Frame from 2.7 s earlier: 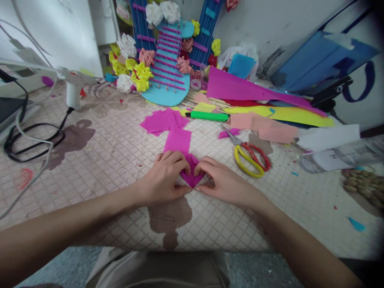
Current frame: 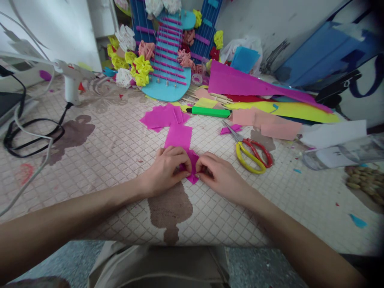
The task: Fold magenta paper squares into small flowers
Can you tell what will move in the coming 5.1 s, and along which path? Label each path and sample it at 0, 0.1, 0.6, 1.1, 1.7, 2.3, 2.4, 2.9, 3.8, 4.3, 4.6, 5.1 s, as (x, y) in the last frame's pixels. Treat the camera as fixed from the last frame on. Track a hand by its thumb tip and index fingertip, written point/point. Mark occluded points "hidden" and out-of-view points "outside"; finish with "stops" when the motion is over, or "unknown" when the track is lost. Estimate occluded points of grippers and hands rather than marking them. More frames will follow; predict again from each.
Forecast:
magenta paper square: (193, 167) (193, 167) (193, 167) (192, 164) (195, 168) (196, 167) (196, 168) (192, 169) (184, 166) stops
left hand: (188, 171)/(188, 172) (189, 172)/(188, 173) (190, 179)/(187, 173) (193, 180)/(188, 173) (194, 176)/(195, 179) (193, 177)/(194, 180) (191, 170)/(194, 172) (186, 160)/(182, 156) (183, 152)/(185, 151) (181, 176)/(178, 167) (176, 172)/(176, 170) (174, 173)/(174, 173)
right hand: (201, 173)/(199, 174) (201, 173)/(199, 175) (198, 182)/(200, 176) (194, 178)/(197, 175) (198, 180)/(200, 173) (210, 155)/(209, 160) (206, 153)/(206, 158) (198, 161)/(200, 161) (203, 163)/(193, 161) (197, 168)/(196, 170) (196, 171)/(196, 174) (195, 173)/(194, 174)

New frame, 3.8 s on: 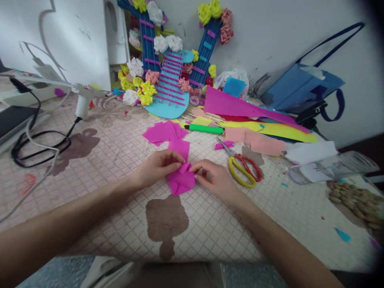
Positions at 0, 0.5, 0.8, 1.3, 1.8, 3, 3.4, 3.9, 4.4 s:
left hand: (181, 165)/(183, 164) (178, 188)/(176, 180) (174, 184)/(174, 183) (171, 185)/(172, 185) (172, 184)/(171, 186) (171, 182)/(169, 184) (171, 182)/(171, 182) (178, 182)/(173, 182) (171, 180)/(173, 183)
right hand: (199, 176)/(190, 174) (194, 180)/(192, 182) (193, 184)/(192, 186) (192, 185)/(191, 187) (192, 185)/(192, 186) (192, 184)/(193, 185) (192, 184)/(193, 185) (189, 183)/(189, 184) (194, 183)/(190, 184)

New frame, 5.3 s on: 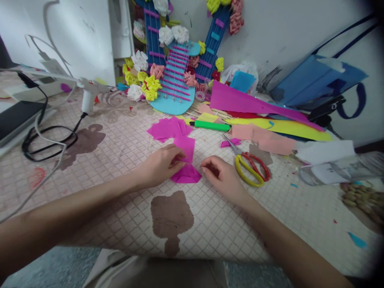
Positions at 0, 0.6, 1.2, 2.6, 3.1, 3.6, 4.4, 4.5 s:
magenta paper square: (187, 174) (191, 160) (200, 171) (192, 170) stops
left hand: (183, 162)/(185, 160) (189, 152)/(184, 155) (184, 171)/(193, 167) (183, 174)/(183, 174) stops
right hand: (205, 169)/(202, 169) (205, 163)/(206, 158) (206, 171)/(203, 167) (202, 176)/(200, 177) stops

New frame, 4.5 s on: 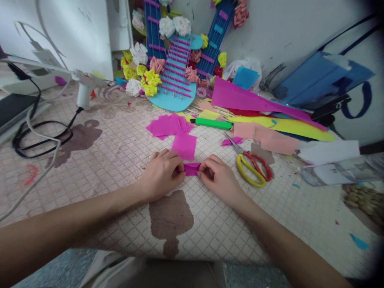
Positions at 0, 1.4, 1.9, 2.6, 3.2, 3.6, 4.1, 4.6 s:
left hand: (180, 171)/(180, 174) (183, 170)/(188, 170) (185, 170)/(187, 170) (184, 163)/(182, 165) (183, 163)/(182, 162) (190, 165)/(187, 160) (191, 166)/(192, 168) (189, 166)/(191, 166)
right hand: (202, 173)/(202, 175) (204, 173)/(196, 169) (202, 176)/(195, 175) (202, 166)/(201, 170) (201, 165)/(201, 165) (202, 166)/(201, 167) (193, 173)/(193, 164) (195, 169)/(194, 169)

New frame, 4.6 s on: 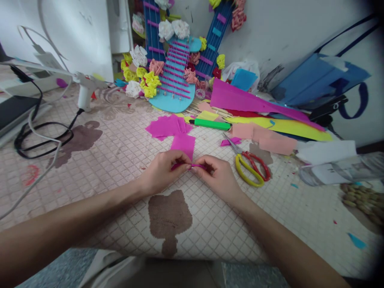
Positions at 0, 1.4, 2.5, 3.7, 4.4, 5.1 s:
magenta paper square: (192, 166) (192, 167) (190, 163) (194, 165) (206, 160) (233, 139)
left hand: (188, 166)/(190, 166) (189, 169)/(192, 167) (189, 169)/(183, 170) (193, 171)/(194, 166) (207, 160)/(203, 165) (234, 135)/(229, 138)
right hand: (193, 169)/(193, 169) (193, 169)/(196, 173) (201, 166)/(204, 170) (202, 166)/(202, 170) (217, 157)/(214, 158) (242, 162)/(250, 159)

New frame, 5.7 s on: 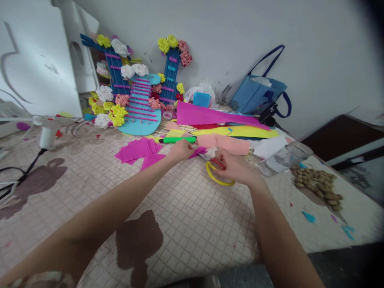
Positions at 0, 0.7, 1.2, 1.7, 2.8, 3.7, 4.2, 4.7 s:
magenta paper square: (152, 162) (152, 162) (152, 162) (149, 166) (154, 177) (154, 182) stops
right hand: (218, 170)/(222, 163) (214, 170)/(219, 166) (213, 160)/(212, 162) (161, 179)/(159, 170) (168, 186)/(165, 187) (171, 192)/(171, 194) (169, 196)/(166, 197) (166, 196)/(164, 196)

